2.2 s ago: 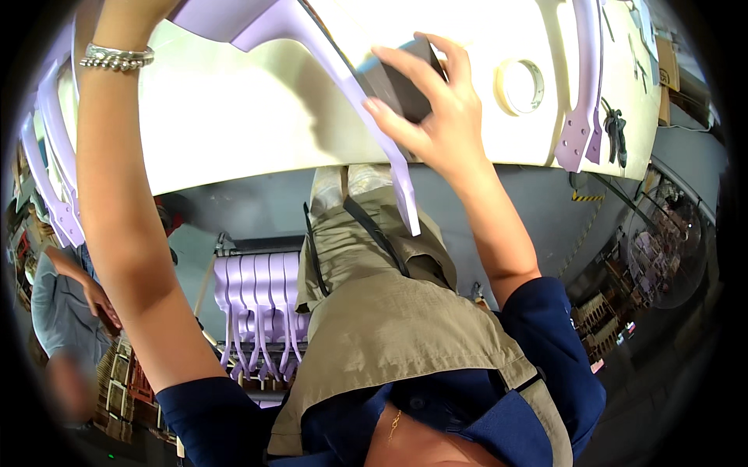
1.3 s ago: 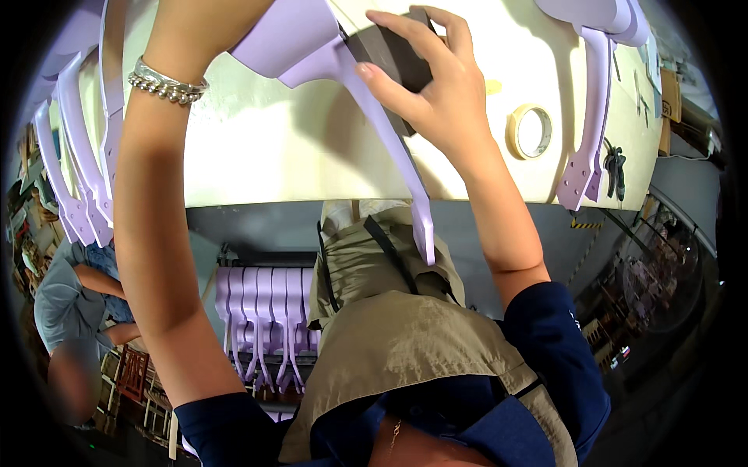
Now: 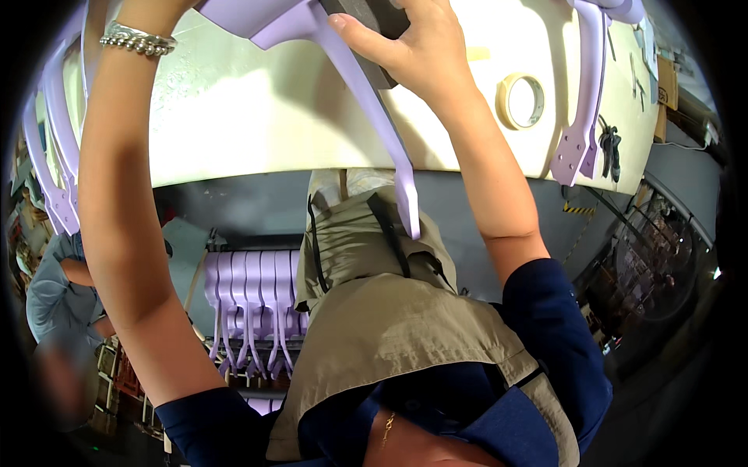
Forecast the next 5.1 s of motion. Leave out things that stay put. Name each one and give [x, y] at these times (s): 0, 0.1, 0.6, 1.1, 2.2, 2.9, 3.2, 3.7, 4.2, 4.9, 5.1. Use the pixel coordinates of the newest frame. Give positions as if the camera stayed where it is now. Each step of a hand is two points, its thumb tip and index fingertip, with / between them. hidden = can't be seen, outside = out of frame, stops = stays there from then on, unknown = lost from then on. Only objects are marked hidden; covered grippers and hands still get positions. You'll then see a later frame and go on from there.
dark sanding block: [376, 14] [401, 69] [467, 18] [457, 22] stops
lavender ukulele: [290, 20] [292, 21] outside [312, 61] [441, 433] [429, 445] [414, 436] [406, 434] [406, 434] hidden hidden
lavender ukulele: hidden hidden hidden hidden hidden [442, 437] [442, 437] [442, 437] [444, 449] [449, 465] [396, 458]
left hand: outside outside outside [481, 160]/[513, 132] outside outside outside [416, 463]/outside outside outside outside
right hand: [347, 43]/outside [375, 92]/[386, 46] [401, 49]/outside [497, 180]/[491, 162] [288, 288]/[298, 277] [282, 301]/[289, 288] [276, 305]/[283, 292] [281, 306]/[287, 295] [284, 305]/[290, 295] [284, 278]/[291, 270] [280, 265]/[288, 256]

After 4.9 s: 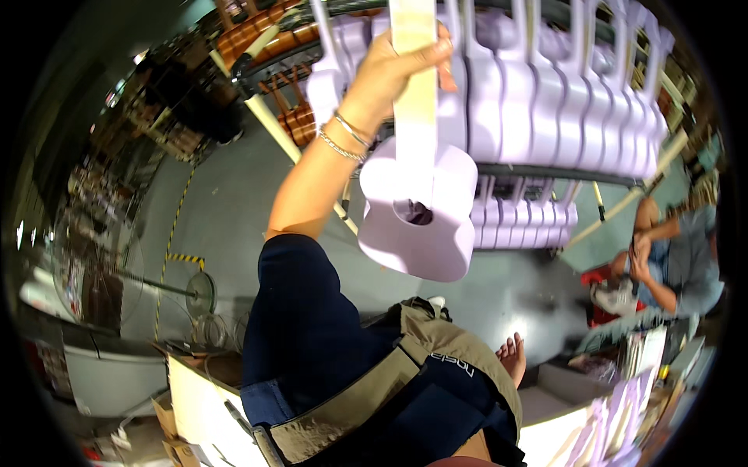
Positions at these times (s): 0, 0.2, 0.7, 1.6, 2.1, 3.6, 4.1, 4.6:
lavender ukulele: [416, 181] [519, 254] [552, 371] [553, 403] [558, 417] [533, 419] [544, 413] [549, 396]
left hand: [442, 38]/[446, 34] [554, 135]/[557, 120] [649, 314]/[647, 315] [622, 417]/[630, 409] [624, 416]/[618, 418] [589, 464]/[600, 461] [622, 410]/[624, 400] [603, 375]/[591, 385]
right hand: [523, 340]/[515, 333] [523, 361]/[515, 351] outside/[512, 450] outside/[487, 466] outside [472, 462]/outside [472, 455]/outside [513, 458]/outside

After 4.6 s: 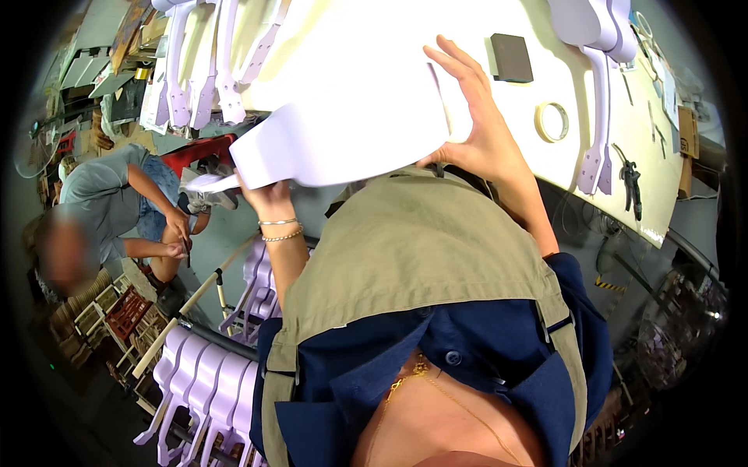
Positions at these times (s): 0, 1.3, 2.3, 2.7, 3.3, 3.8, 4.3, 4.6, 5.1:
lavender ukulele: [316, 140] [308, 131] [404, 32] [303, 92] [290, 112] [306, 116] [315, 128] [313, 127] [314, 111]
left hand: [235, 159]/[251, 139] [207, 140]/[192, 130] outside [213, 111]/[224, 92] [205, 154]/[213, 135] [216, 149]/[227, 128] [222, 158]/[232, 137] [219, 161]/[228, 138] [212, 153]/[225, 131]
right hand: [418, 150]/[434, 51] [426, 123]/[457, 45] [458, 81]/[486, 40] [485, 83]/[453, 68] [474, 92]/[432, 61] [476, 63]/[437, 47] [454, 60]/[434, 52] [466, 56]/[436, 51] [490, 67]/[445, 55]

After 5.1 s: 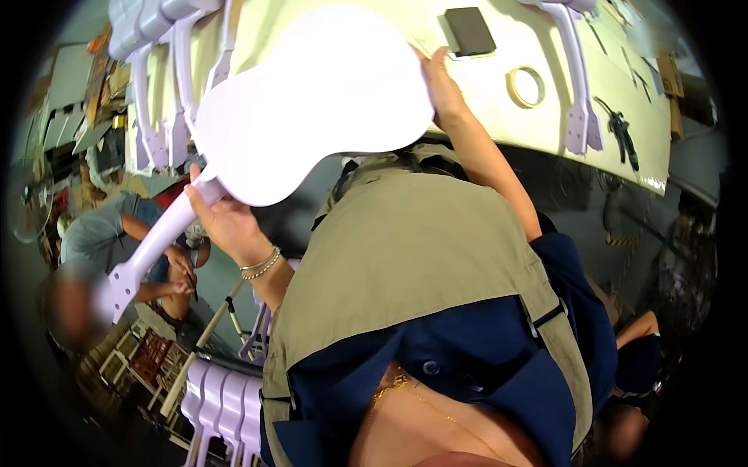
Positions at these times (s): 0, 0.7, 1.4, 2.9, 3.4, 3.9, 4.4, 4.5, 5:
lavender ukulele: [275, 128] [311, 129] [349, 89] [276, 82] [181, 161] [164, 283] [180, 282] [181, 278] [184, 272]
lavender ukulele: [231, 12] [231, 12] [231, 12] [231, 12] [231, 12] [231, 12] outside outside hidden
left hand: [187, 190]/[197, 166] [210, 184]/[206, 140] [187, 157]/[182, 109] [152, 94]/[179, 52] [133, 127]/[125, 98] [140, 270]/[126, 253] [161, 267]/[152, 258] [161, 263]/[153, 253] [151, 251]/[145, 247]
right hand: [442, 43]/[397, 43] [431, 99]/[435, 56] [448, 81]/[438, 60] [495, 404]/[497, 377] [393, 89]/[360, 116] [253, 18]/[267, 26] [281, 21]/outside [284, 27]/outside outside

